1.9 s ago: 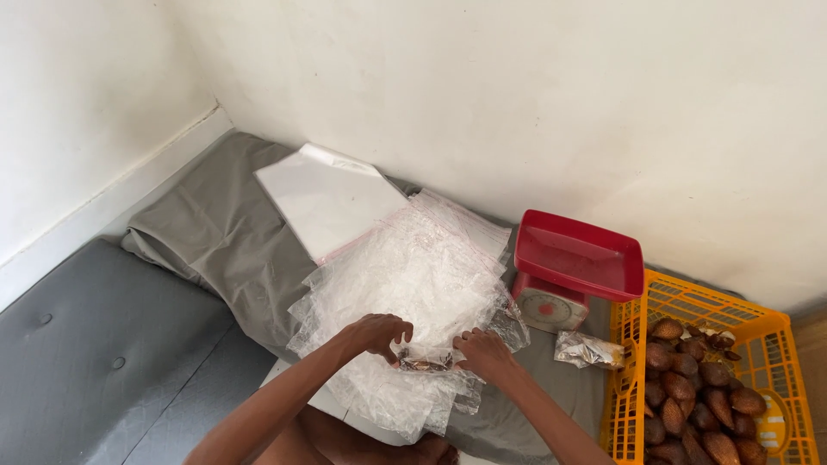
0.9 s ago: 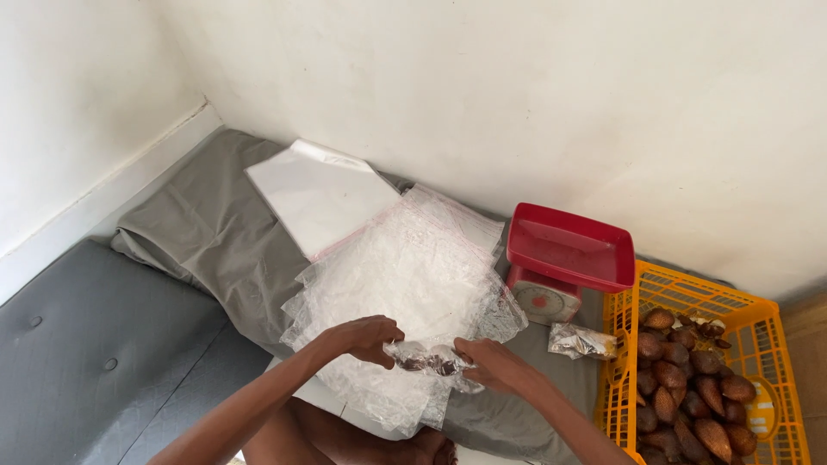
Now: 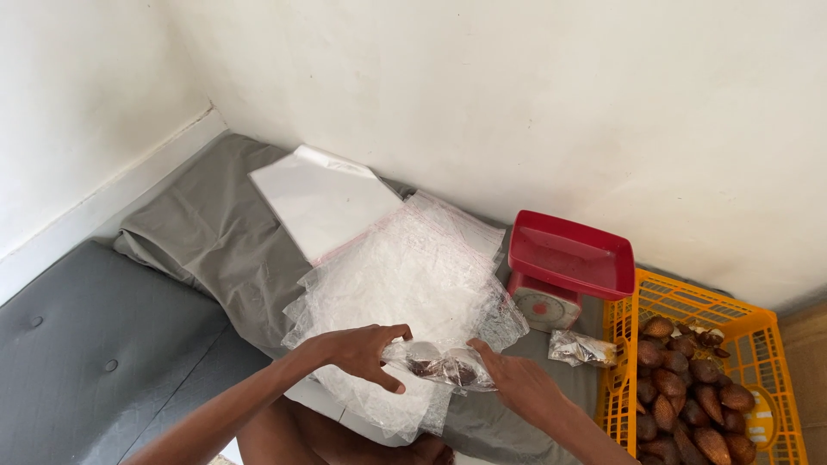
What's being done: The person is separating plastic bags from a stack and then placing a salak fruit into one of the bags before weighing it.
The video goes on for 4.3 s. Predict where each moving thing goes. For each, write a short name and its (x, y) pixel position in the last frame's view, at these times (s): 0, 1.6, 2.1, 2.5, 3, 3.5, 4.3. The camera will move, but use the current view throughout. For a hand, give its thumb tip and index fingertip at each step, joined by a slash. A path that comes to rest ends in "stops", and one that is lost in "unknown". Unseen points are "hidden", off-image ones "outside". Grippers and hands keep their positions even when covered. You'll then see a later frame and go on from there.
plastic-wrapped salak packet: (442, 367) (449, 389) (475, 413) (471, 428) (462, 414) (507, 410) (555, 408)
left hand: (396, 390)/(402, 349) (359, 349)/(423, 357) (456, 441)/(466, 371) (484, 433)/(486, 433) (447, 415)/(471, 412) (497, 454)/(500, 449) (516, 428)/(512, 425)

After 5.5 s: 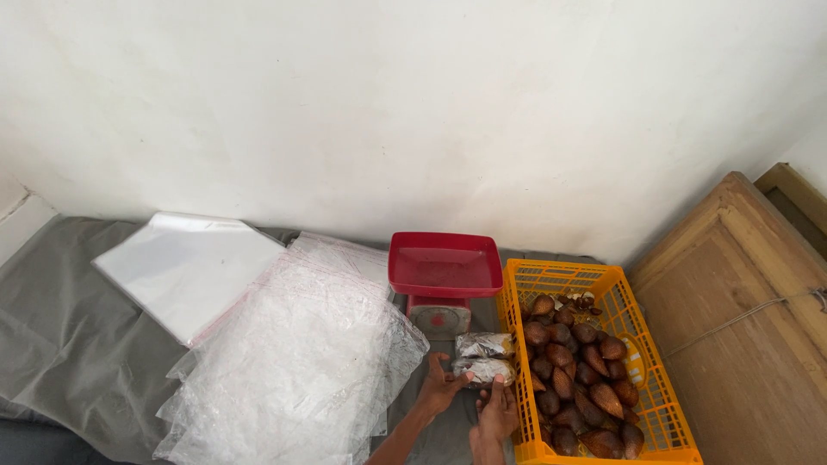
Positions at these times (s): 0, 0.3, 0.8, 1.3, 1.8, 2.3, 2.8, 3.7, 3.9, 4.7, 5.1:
reddish-brown salak fruit: (607, 399) (607, 399) (607, 399) (607, 399) (607, 399) (607, 399) (597, 399) (525, 387) (503, 382) (423, 248) (425, 258)
left hand: (470, 375)/(448, 358) (473, 375)/(448, 360) (473, 377)/(450, 368) (468, 380)/(448, 358) (463, 394)/(468, 374) (455, 414)/(470, 380) (462, 405)/(477, 371) (501, 388)/(508, 369) (499, 403)/(498, 365) (437, 245)/(417, 258) (442, 267)/(414, 261)
right hand: (500, 379)/(498, 383) (499, 377)/(498, 384) (488, 375)/(491, 378) (474, 411)/(476, 406) (598, 391)/(605, 382) (600, 419)/(612, 388) (602, 408)/(596, 378) (527, 402)/(520, 369) (495, 407)/(504, 356) (598, 410)/(617, 398) (600, 407)/(619, 399)

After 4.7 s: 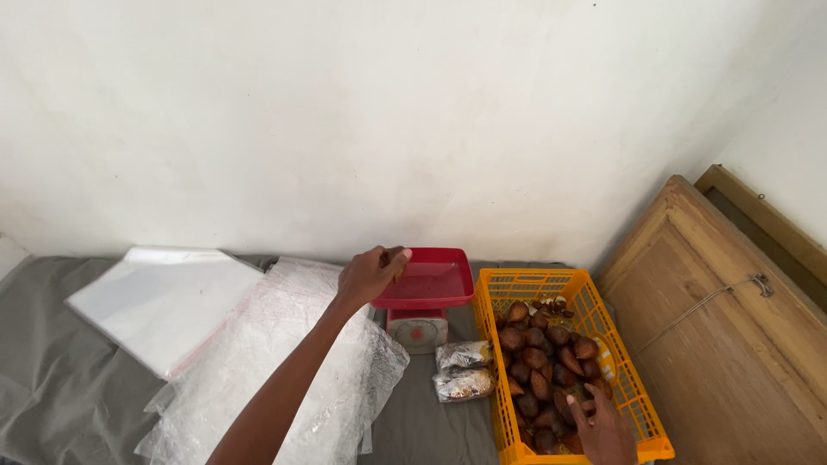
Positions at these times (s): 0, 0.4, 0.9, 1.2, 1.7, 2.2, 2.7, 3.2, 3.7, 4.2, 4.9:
reddish-brown salak fruit: (393, 260) (397, 269) (402, 278) stops
dark brown salak fruit: (563, 403) (563, 403) (563, 403) (563, 403) (563, 403) (566, 396) (538, 357) (485, 345) (431, 272) (432, 262) (435, 275)
left hand: (406, 256)/(389, 269) (416, 278)/(390, 273) (424, 275)/(392, 279) (411, 256)/(386, 272) (410, 290)/(395, 288) (419, 297)/(404, 298) (471, 332)/(465, 311) (489, 369)/(489, 324) (441, 290)/(438, 249) (441, 273)/(428, 250) (440, 283)/(424, 258)
right hand: (571, 400)/(588, 388) (573, 398)/(591, 388) (572, 399)/(587, 394) (583, 405)/(588, 398) (565, 416)/(570, 395) (563, 408)/(571, 389) (557, 345)/(535, 358) (506, 327)/(493, 363) (555, 382)/(556, 398) (571, 405)/(578, 415) (573, 402)/(578, 411)

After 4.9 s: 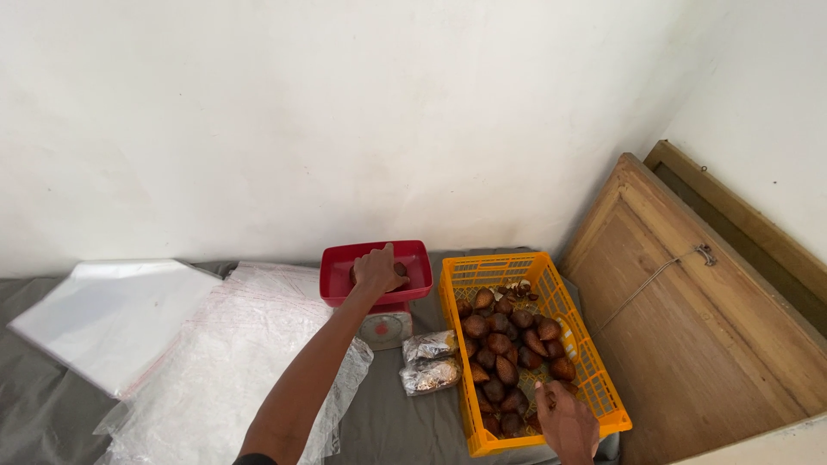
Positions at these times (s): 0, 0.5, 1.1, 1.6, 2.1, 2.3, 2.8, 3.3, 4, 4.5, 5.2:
clear plastic bag: hidden hidden (276, 387) (264, 391) (247, 406) (242, 409) (247, 441) (248, 455) (268, 435) (272, 362) (278, 375)
left hand: (405, 281)/(388, 256) (403, 254)/(388, 254) (288, 357)/(239, 338) (274, 384)/(224, 368) (254, 391)/(212, 359) (237, 405)/(197, 367) (215, 445)/(191, 379) outside/(241, 390) (196, 402)/(252, 379) (248, 457)/(181, 428) outside/(223, 462)
right hand: (539, 390)/(545, 398) (539, 394)/(546, 403) (558, 381)/(568, 386) unknown

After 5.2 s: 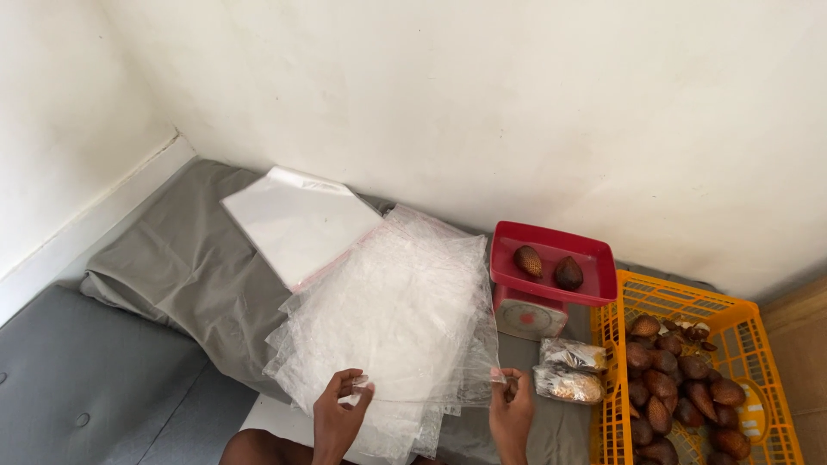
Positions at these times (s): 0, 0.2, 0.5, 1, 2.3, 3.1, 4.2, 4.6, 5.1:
clear plastic bag: (421, 323) (424, 324) (423, 331) (417, 344) (417, 385) (419, 381) (420, 364) (422, 355) (426, 359)
left hand: (372, 391)/(363, 378) (374, 383)/(361, 387) (358, 377)/(349, 380) (346, 374)/(341, 361) (352, 383)/(361, 390) (322, 380)/(321, 389) (357, 379)/(340, 363) (347, 374)/(335, 374) (361, 377)/(353, 364)
right hand: (495, 384)/(498, 377) (484, 382)/(497, 384) (502, 383)/(516, 394) (491, 391)/(506, 380) (504, 408)/(486, 403) (508, 412)/(487, 396) (489, 393)/(503, 383) (500, 397)/(510, 376) (498, 391)/(510, 373)

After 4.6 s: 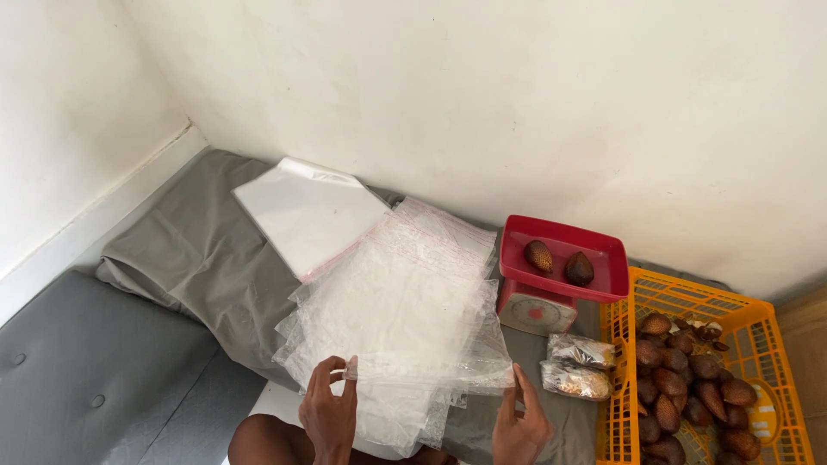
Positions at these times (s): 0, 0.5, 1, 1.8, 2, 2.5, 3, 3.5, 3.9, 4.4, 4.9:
clear plastic bag: (429, 349) (432, 352) (425, 379) (425, 383) (427, 371) (425, 365) (432, 354) (436, 353) (435, 350) (433, 360) (420, 398)
left hand: (355, 366)/(343, 366) (368, 369)/(360, 356) (356, 369)/(377, 368) (349, 386)/(344, 388) (370, 395)/(363, 380) (351, 365)/(335, 357) (371, 376)/(348, 361) (369, 378)/(355, 368) (370, 369)/(354, 354) (369, 364)/(370, 361) (348, 373)/(360, 368)
right hand: (506, 391)/(516, 370) (504, 385)/(516, 368) (495, 389)/(481, 379) (484, 429)/(487, 394) (491, 393)/(494, 387) (496, 378)/(521, 381) (501, 385)/(512, 369) (508, 385)/(519, 371) (505, 381)/(517, 365) (495, 379)/(495, 366) (493, 394)/(478, 389)

